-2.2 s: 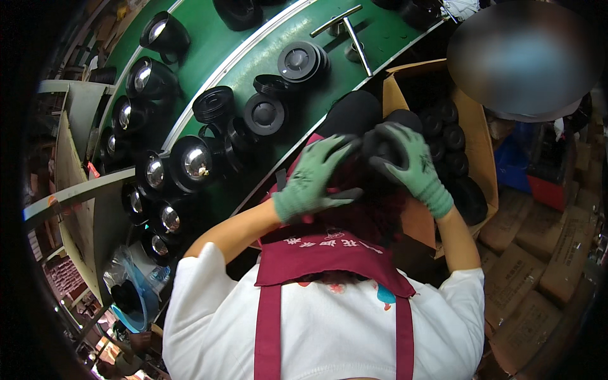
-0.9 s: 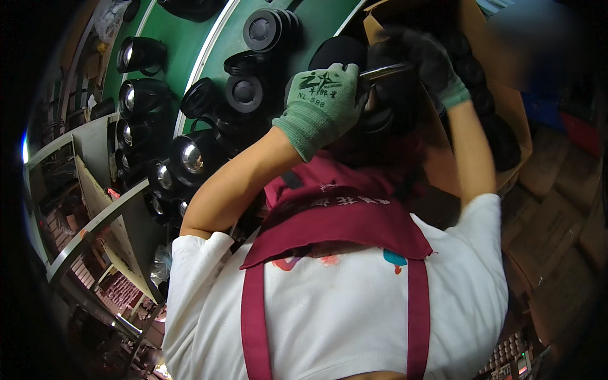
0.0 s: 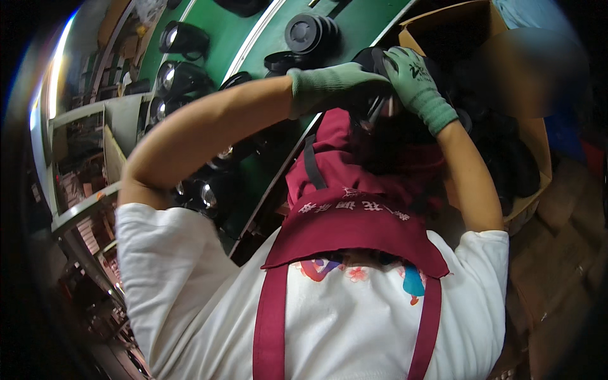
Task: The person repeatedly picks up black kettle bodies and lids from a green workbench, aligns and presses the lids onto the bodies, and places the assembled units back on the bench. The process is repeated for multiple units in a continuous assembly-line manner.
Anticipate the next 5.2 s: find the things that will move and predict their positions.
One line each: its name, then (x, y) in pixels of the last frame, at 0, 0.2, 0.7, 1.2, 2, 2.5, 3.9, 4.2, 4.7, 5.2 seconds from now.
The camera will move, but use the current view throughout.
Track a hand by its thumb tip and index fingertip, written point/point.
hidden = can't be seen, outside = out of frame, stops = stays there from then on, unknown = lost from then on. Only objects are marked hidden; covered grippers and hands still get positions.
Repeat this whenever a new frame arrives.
black kettle body: (376, 135) (376, 135) (376, 135) (376, 135) (387, 130) (382, 133) outside outside outside outside
black kettle body: (183, 40) (183, 40) (183, 40) (183, 40) (183, 40) (183, 40) (183, 40) (183, 40) (178, 39) (204, 45)
metal T-handle wrench: (382, 95) (378, 76) (395, 103) (394, 115) (369, 31) (345, 24) stops
left hand: (391, 93)/(391, 91) (391, 117)/(374, 93) (374, 128)/(392, 90) (397, 93)/(408, 73) (372, 163)/(382, 106) (390, 157)/(387, 116) (257, 6)/(275, 12) outside/(241, 2) (199, 25)/(188, 21) (189, 85)/(191, 74)
right hand: (378, 66)/(376, 51) (369, 63)/(370, 56) (411, 120)/(421, 127) (404, 147)/(406, 151) (362, 21)/(367, 30) (405, 121)/(405, 104) (346, 12)/outside outside outside (250, 50)/(220, 41)

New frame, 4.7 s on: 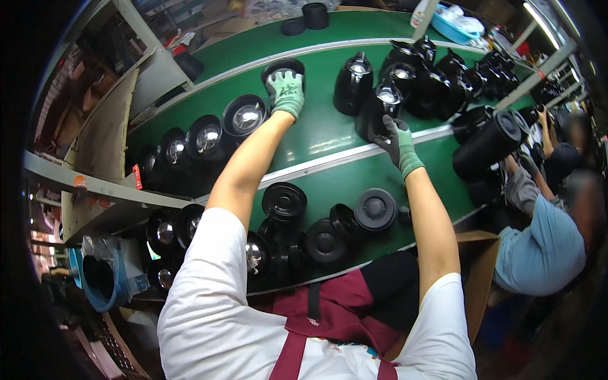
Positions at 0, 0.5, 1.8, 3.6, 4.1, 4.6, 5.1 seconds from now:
black kettle body: (378, 112) (392, 125) stops
black kettle body: (283, 78) (357, 185) (305, 271) (362, 308) (366, 315) (373, 321) (374, 317)
round black plastic lid: (345, 222) hidden (358, 212) (417, 329) (420, 332) (419, 330) (424, 328)
left hand: (311, 90)/(308, 74) (312, 207)/(328, 206) (293, 288)/(303, 268) (318, 291)/(333, 284) (334, 291)/(345, 270) (348, 296)/(363, 277) (345, 296)/(356, 281)
right hand: (394, 118)/(397, 120) (383, 232)/(379, 210) (356, 225)/(366, 203) (406, 346)/(422, 304) (421, 332)/(428, 300) (420, 324)/(424, 299) (419, 306)/(424, 287)

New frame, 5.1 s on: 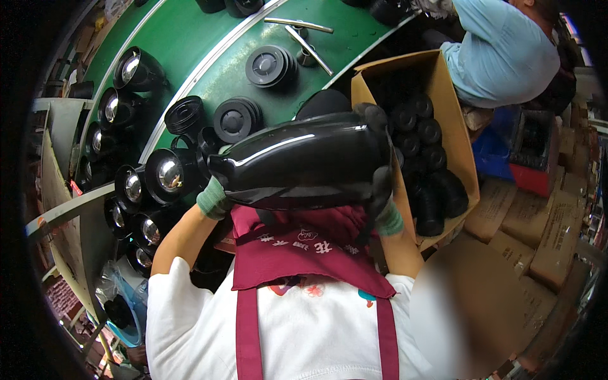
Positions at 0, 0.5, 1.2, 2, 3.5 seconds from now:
black kettle body: (302, 161) (298, 158) (341, 181) (346, 178) (346, 178)
metal T-handle wrench: (308, 51) (308, 51) (308, 51) (359, 140) (333, 144)
round black plastic lid: (382, 152) (377, 152) (346, 161) stops
left hand: (253, 154)/(260, 134) (261, 161)/(262, 130) (341, 204)/(350, 149) (356, 128)/(366, 102) (336, 125)/(315, 92)
right hand: (357, 129)/(352, 107) (362, 136)/(362, 108) (348, 165)/(356, 136) (378, 146)/(378, 123) (332, 121)/(330, 103)

